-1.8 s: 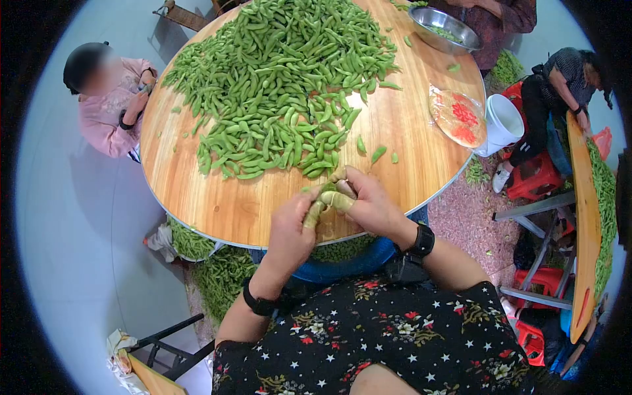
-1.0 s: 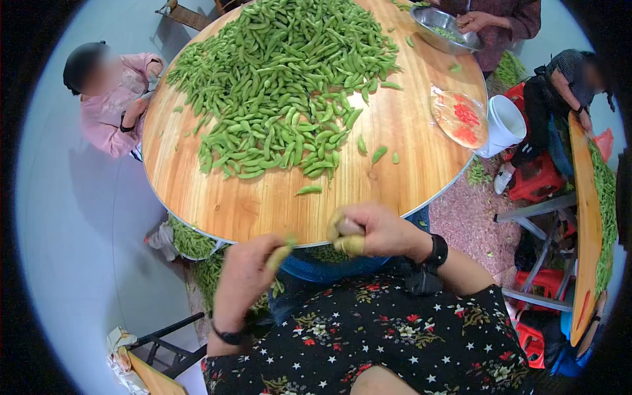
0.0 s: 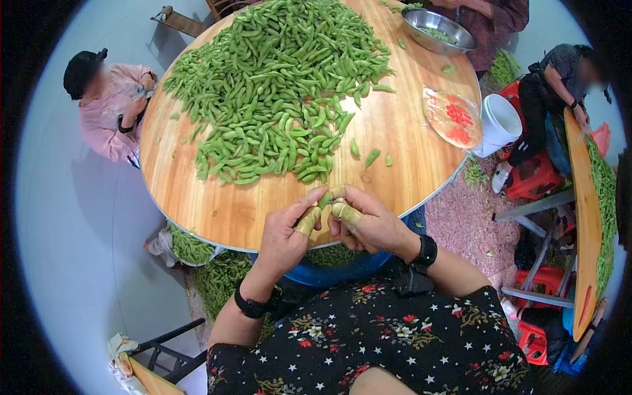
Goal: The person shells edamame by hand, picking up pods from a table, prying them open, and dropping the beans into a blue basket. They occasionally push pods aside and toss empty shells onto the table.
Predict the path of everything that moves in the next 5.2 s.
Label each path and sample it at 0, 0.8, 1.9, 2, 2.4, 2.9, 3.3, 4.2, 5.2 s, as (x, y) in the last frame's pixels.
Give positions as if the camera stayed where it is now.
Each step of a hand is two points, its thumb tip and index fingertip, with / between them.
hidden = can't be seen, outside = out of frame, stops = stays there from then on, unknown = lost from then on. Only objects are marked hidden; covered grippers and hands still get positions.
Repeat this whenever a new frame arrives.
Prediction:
small paring knife: (340, 203) (342, 212) (354, 206) (354, 200) (353, 209) (356, 239) (346, 213) (377, 170) (405, 168)
green edamame pod: (324, 200) (325, 209) (316, 204) (313, 201) (326, 213) (329, 226) (265, 242) hidden hidden
left hand: (313, 215)/(322, 189) (313, 218)/(317, 214) (310, 215)/(312, 209) (306, 212)/(306, 205) (315, 224)/(318, 219) (313, 243)/(323, 235) (318, 238)/(324, 227) (284, 241)/(271, 242) (379, 227)/(390, 204)
right hand: (335, 208)/(331, 213) (335, 217)/(333, 221) (338, 220)/(339, 220) (340, 204)/(343, 199) (333, 215)/(338, 221) (332, 219)/(331, 222) (332, 222)/(334, 219) (365, 179)/(367, 175) (403, 169)/(406, 164)

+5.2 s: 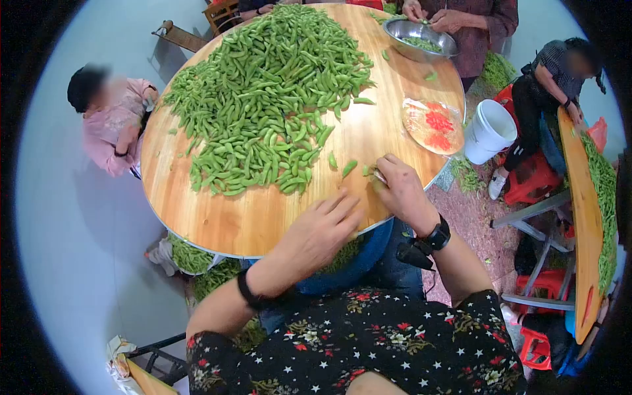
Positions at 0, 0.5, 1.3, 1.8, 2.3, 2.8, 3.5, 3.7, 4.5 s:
small paring knife: (379, 177) (363, 197) (348, 210) (353, 195) (357, 182) (347, 179) (333, 175) (348, 131) (291, 198)
green edamame pod: hidden hidden hidden hidden (282, 204) (277, 206) (256, 203) (259, 206) (279, 193)
heap of green edamame pods: (269, 94) (266, 81) (261, 78) (269, 73) (256, 84) stops
left hand: (351, 233)/(361, 211) (252, 136)/(262, 115) (261, 115)/(255, 98) (279, 119)/(278, 112) (276, 216)/(271, 210) (272, 216)/(270, 209) (258, 212)/(255, 204) (260, 214)/(256, 207) (276, 209)/(275, 187)
right hand: (377, 178)/(379, 172) (363, 197)/(365, 190) (337, 225)/(332, 219) (452, 225)/(457, 219) (346, 180)/(352, 177) (331, 91)/(333, 90) (327, 178)/(320, 162) (340, 135)/(333, 126) (287, 203)/(281, 201)

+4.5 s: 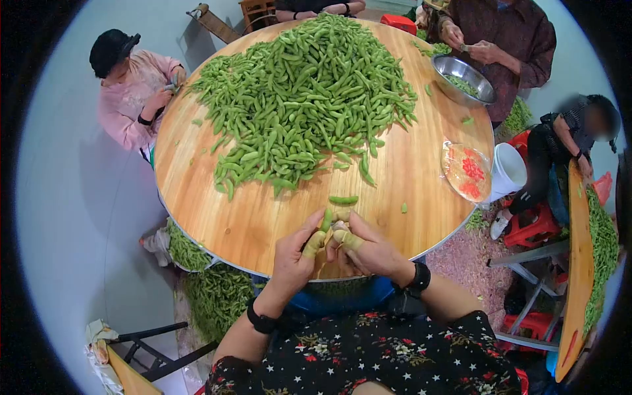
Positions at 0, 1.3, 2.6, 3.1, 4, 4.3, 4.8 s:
small paring knife: (340, 228) (344, 248) (359, 237) (363, 235) (369, 233) (361, 249) (363, 241)
green edamame pod: (327, 220) (334, 226) (339, 242) (328, 222) (343, 246) (332, 247) (341, 252)
left hand: (320, 235)/(321, 212) (332, 240)/(333, 231) (331, 249)/(336, 238) (327, 240)/(326, 231) (338, 255)/(338, 242) (328, 257)/(328, 248) (334, 262)/(332, 257)
right hand: (337, 233)/(327, 229) (339, 230)/(336, 232) (345, 240)/(345, 234) (362, 292)/(358, 285) (348, 241)/(355, 242) (346, 251)/(344, 242) (346, 247)/(349, 254)

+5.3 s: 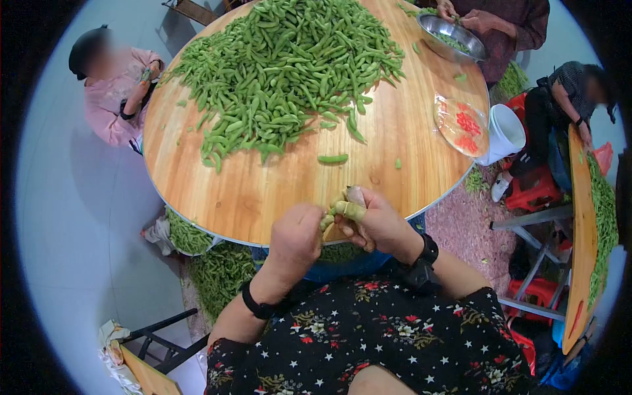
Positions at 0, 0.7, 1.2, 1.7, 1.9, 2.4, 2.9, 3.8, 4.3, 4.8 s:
small paring knife: (355, 197) (356, 198) (358, 195) (361, 191) (356, 193) (344, 194) (346, 216) (341, 188) (369, 178) hidden
green edamame pod: (333, 159) (333, 159) (333, 159) (335, 164) (334, 172) (330, 184) (323, 191) (330, 201) (344, 188) (253, 259)
left hand: (319, 223)/(321, 214) (333, 219)/(326, 217) (248, 252)/(242, 233) (322, 173)/(327, 164) (324, 187)/(328, 171) (319, 204)/(327, 175) (318, 206)/(316, 194) (322, 211)/(325, 197) (332, 185)/(339, 178) (235, 258)/(243, 245)
right hand: (339, 205)/(342, 212) (339, 216)/(343, 212) (334, 254)/(333, 248) (363, 183)/(353, 186) (354, 181)/(346, 190) (339, 191)/(334, 200) (331, 197)/(326, 199) (338, 198)/(342, 190) (356, 187)/(360, 183) (326, 199)/(324, 192)

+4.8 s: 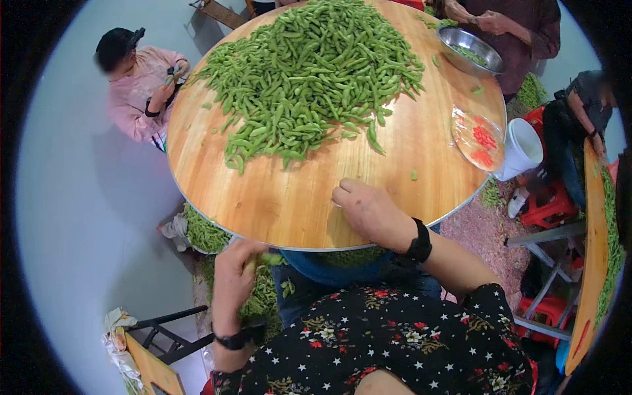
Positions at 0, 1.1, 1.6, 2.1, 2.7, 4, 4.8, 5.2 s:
small paring knife: hidden (351, 211) (361, 213) (366, 226) (359, 217) (358, 196) (362, 199) (357, 211)
green edamame pod: hidden (319, 184) (345, 189) (344, 203) (351, 202) (337, 194) (347, 201) (318, 216)
left hand: (252, 257)/(260, 244) (307, 197)/(309, 183) (326, 205)/(336, 187) (330, 207)/(340, 194) (331, 219)/(344, 198) (330, 202)/(338, 194) (340, 213)/(343, 190) (314, 233)/(317, 207)
right hand: (343, 205)/(342, 199) (341, 205)/(335, 215) (352, 204)/(347, 206) (356, 211)/(346, 212) (351, 216)/(346, 215) (350, 201)/(353, 195) (354, 209)/(360, 202) (355, 222)/(353, 213)

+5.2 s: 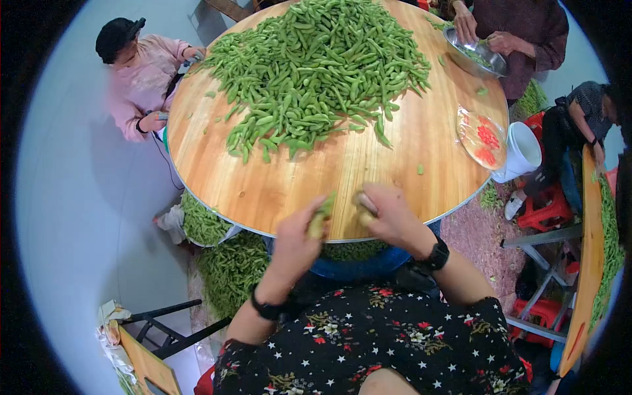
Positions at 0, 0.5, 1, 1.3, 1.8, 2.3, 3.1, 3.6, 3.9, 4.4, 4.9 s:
small paring knife: (366, 202) (383, 202) (400, 202) (388, 209) (376, 209) (369, 190) (373, 205) (370, 225) (367, 193) (366, 198) (365, 204)
green edamame pod: hidden hidden (374, 165) (369, 178) (364, 181) (352, 174) (361, 194) (351, 193) (350, 188) (353, 195) (302, 213)
left hand: (321, 224)/(325, 198) (347, 153)/(364, 138) (357, 164)/(359, 159) (352, 189)/(354, 177) (360, 185)/(363, 169) (340, 191)/(348, 168) (347, 207)/(356, 181) (349, 203)/(350, 193) (336, 194)/(344, 189) (346, 204)/(351, 189) (290, 223)/(295, 210)
right hand: (363, 213)/(362, 204) (367, 235)/(365, 231) (394, 184)/(385, 191) (378, 185)/(369, 194) (367, 184)/(361, 194) (365, 192)/(359, 192) (364, 209)/(359, 207) (357, 203)/(349, 204) (357, 198)/(362, 190) (357, 196)/(356, 186) (364, 211)/(362, 204)

